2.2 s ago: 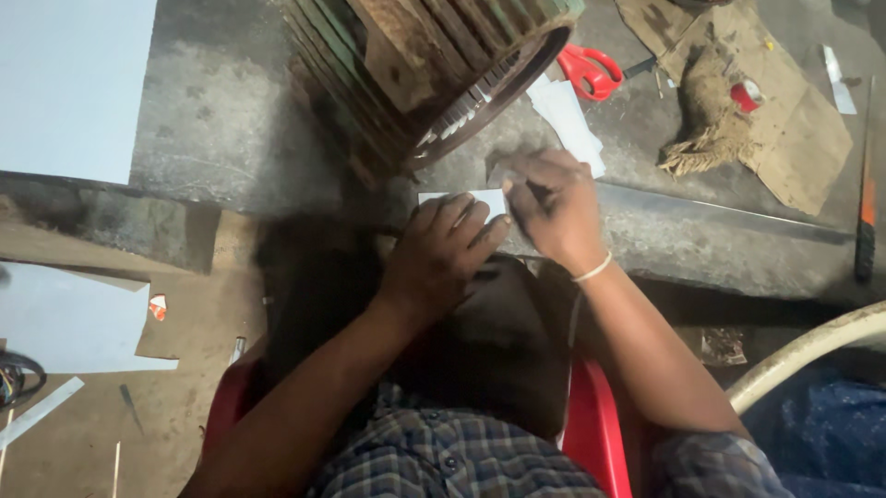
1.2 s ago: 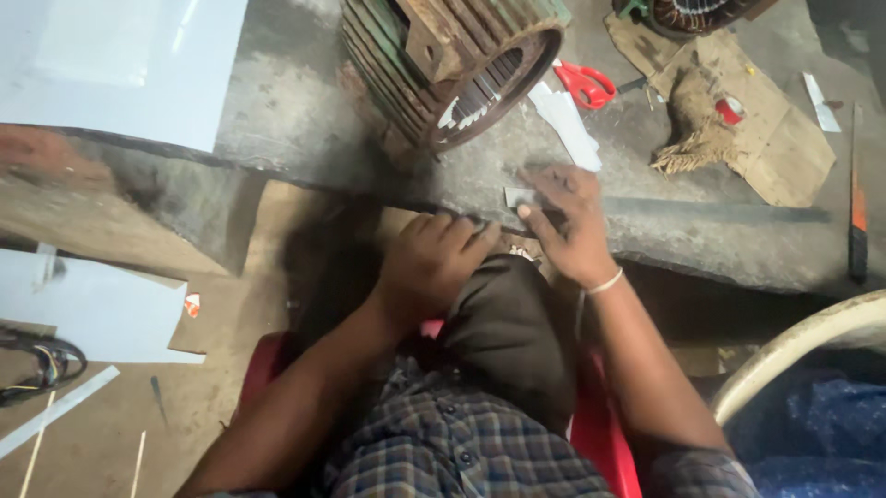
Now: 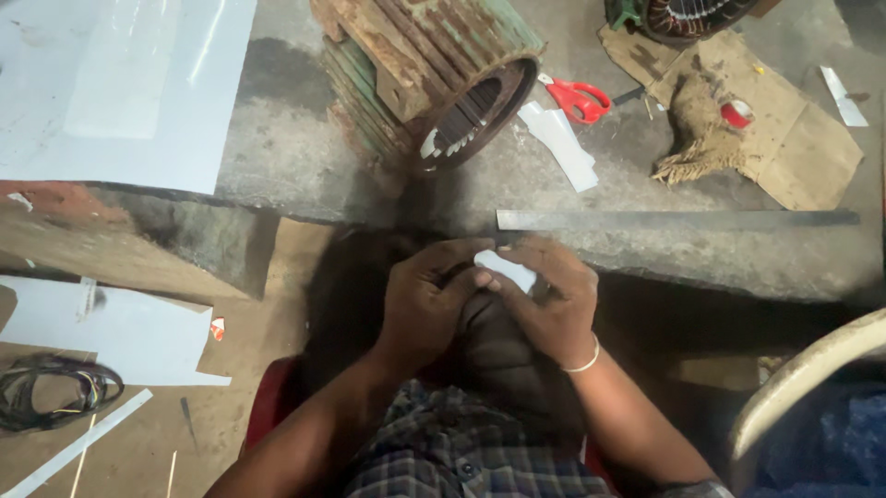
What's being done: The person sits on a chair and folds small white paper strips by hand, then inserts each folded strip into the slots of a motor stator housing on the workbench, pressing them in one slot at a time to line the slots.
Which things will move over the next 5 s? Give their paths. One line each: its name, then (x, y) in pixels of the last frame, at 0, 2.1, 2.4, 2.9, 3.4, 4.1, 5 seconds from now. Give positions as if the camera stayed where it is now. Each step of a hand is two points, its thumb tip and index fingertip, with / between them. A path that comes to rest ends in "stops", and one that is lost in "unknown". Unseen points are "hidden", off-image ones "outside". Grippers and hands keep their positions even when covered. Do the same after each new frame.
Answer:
rusty green motor stator housing: (426, 72) hidden hidden hidden (466, 47) (403, 68) (409, 68)
small white paper strip: (505, 270) (534, 105) (537, 107) (530, 101) (534, 97) (530, 101) (527, 103)
right hand: (491, 278)/(507, 248) (535, 117)/(537, 100) (535, 122)/(548, 106) (531, 121)/(538, 115) (541, 112)/(539, 104) (535, 103)/(538, 90) (534, 101)/(538, 95)

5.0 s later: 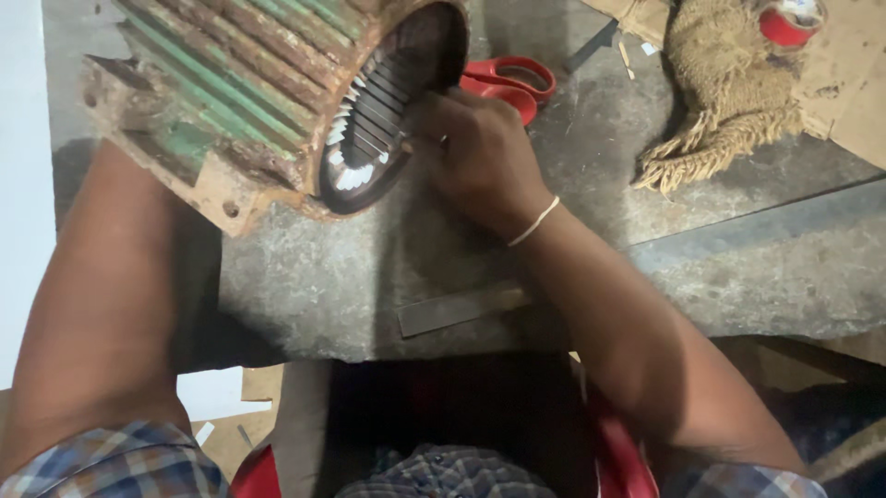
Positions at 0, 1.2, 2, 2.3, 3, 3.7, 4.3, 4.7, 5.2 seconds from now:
rusty green motor stator housing: (284, 90) (298, 62) (294, 72) (290, 68) (274, 75) (313, 69) (391, 20) (405, 39) (401, 40)
small white paper strip: (404, 144) (410, 129) (397, 138) (405, 133) (408, 135) (361, 131) (323, 128) (335, 127) (333, 128)
left hand: (219, 10)/(231, 15) outside outside outside outside (241, 79)/(260, 58) (320, 138)/(321, 136) (306, 115)/(314, 109) (323, 105)/(210, 12)
right hand: (414, 138)/(418, 127) (421, 130)/(427, 118) (415, 137)/(405, 131) (426, 138)/(410, 128) (415, 125)/(427, 97) (432, 121)/(424, 102) outside outside outside

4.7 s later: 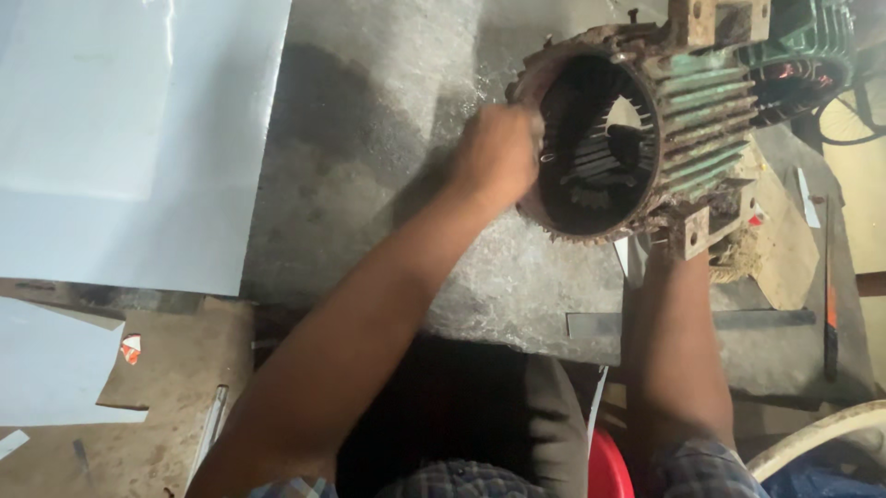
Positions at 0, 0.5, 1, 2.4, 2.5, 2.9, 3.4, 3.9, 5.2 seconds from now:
left hand: (530, 139)/(537, 137) (536, 136)/(518, 34) (541, 140)/(518, 47) (542, 139)/(544, 138) (535, 141)/(545, 135) (539, 155)/(555, 143) (538, 160)/(548, 157) (529, 158)/(534, 158) (543, 154)/(541, 152)
right hand: (712, 114)/(709, 79) (708, 103)/(702, 70) (706, 110)/(698, 78) (717, 101)/(703, 74) (717, 100)/(702, 72) (722, 98)/(704, 71) (723, 96)/(702, 71) (721, 88)/(698, 65) (718, 86)/(688, 68)

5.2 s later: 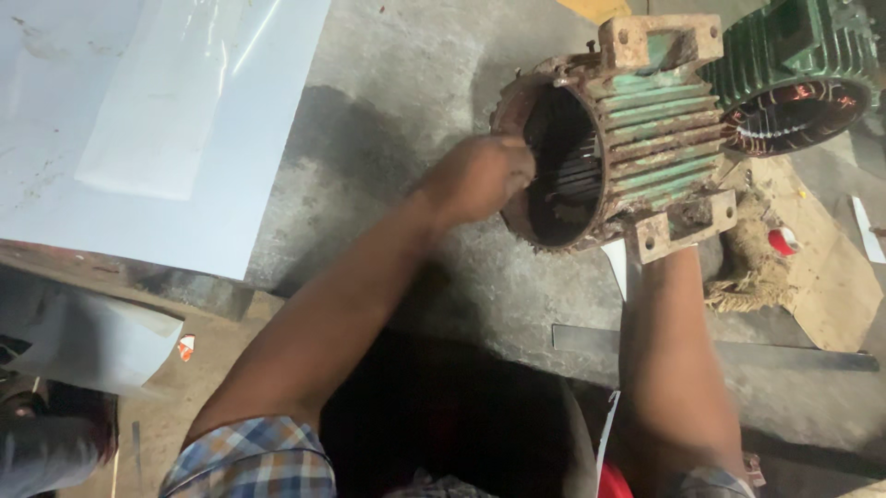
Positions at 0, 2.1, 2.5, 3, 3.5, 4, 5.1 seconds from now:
rusty green motor stator housing: (616, 141) hidden hidden (600, 160) (580, 145) (583, 150) (588, 144)
small white paper strip: hidden (670, 249) (652, 344) (632, 342) (630, 348) (632, 348) (622, 349)
right hand: (705, 108)/(676, 93) (668, 250)/(689, 233) (649, 341)/(678, 292) (630, 342)/(655, 301) (629, 347)/(653, 304) (630, 348)/(657, 306) (623, 343)/(642, 306)

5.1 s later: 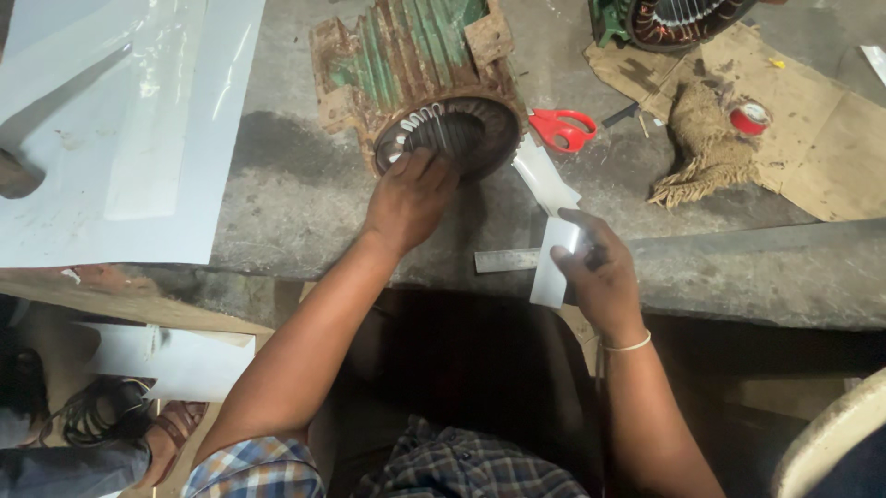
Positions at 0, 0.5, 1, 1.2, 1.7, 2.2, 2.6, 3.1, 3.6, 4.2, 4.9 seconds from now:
rusty green motor stator housing: (422, 80) (417, 176) stops
small white paper strip: (554, 261) (469, 349) (450, 406) (449, 412) (448, 413) (445, 411) (440, 405) (438, 413) (436, 400) (446, 393) (435, 383)
left hand: (441, 189)/(450, 172) (468, 326)/(468, 311) (442, 368)/(449, 357) (440, 372)/(444, 357) (439, 383)/(442, 372) (440, 382)/(442, 373) (442, 384)/(443, 374) (442, 383)/(448, 385) (440, 373)/(448, 373) (444, 376)/(448, 374) (423, 372)/(420, 368)
right hand: (554, 256)/(563, 216) (488, 327)/(495, 302) (453, 371)/(453, 364) (458, 375)/(458, 368) (471, 374)/(471, 365) (465, 375)/(467, 374) (465, 375)/(469, 375) (471, 376)/(468, 377) (465, 370)/(461, 370) (471, 361)/(467, 361) (452, 405)/(448, 371)

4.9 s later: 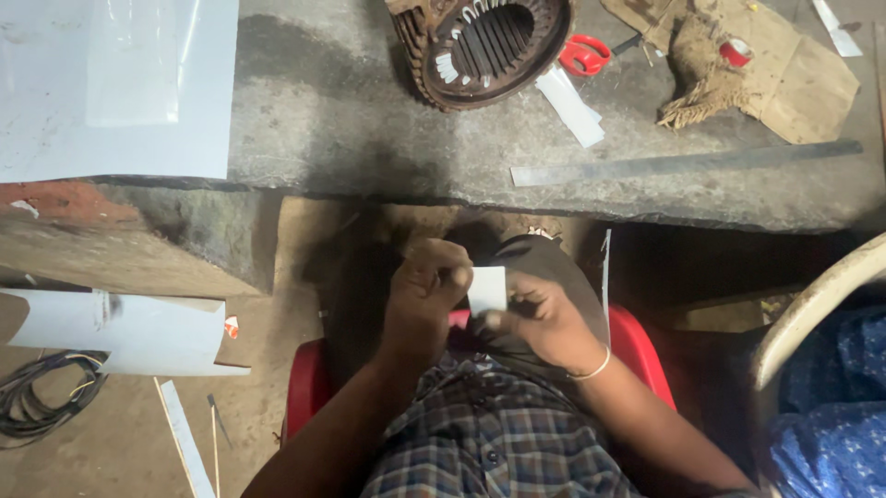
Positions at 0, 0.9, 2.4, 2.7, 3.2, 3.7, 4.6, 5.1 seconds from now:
small white paper strip: (487, 290) (509, 322) (493, 307) (491, 311) (488, 309) (488, 290) (488, 295) (490, 303)
left hand: (478, 279)/(476, 275) (497, 284)/(497, 273) (497, 290)/(495, 283) (496, 291)/(501, 290) (487, 278)/(488, 272) (486, 275)/(487, 273) (489, 277)/(490, 275) (488, 279)/(493, 279)
right hand: (502, 313)/(496, 281) (511, 291)/(511, 277) (515, 287)/(510, 291) (515, 284)/(512, 289) (509, 286)/(511, 275) (508, 289)/(508, 272) (505, 278)/(502, 279) (514, 277)/(506, 281)

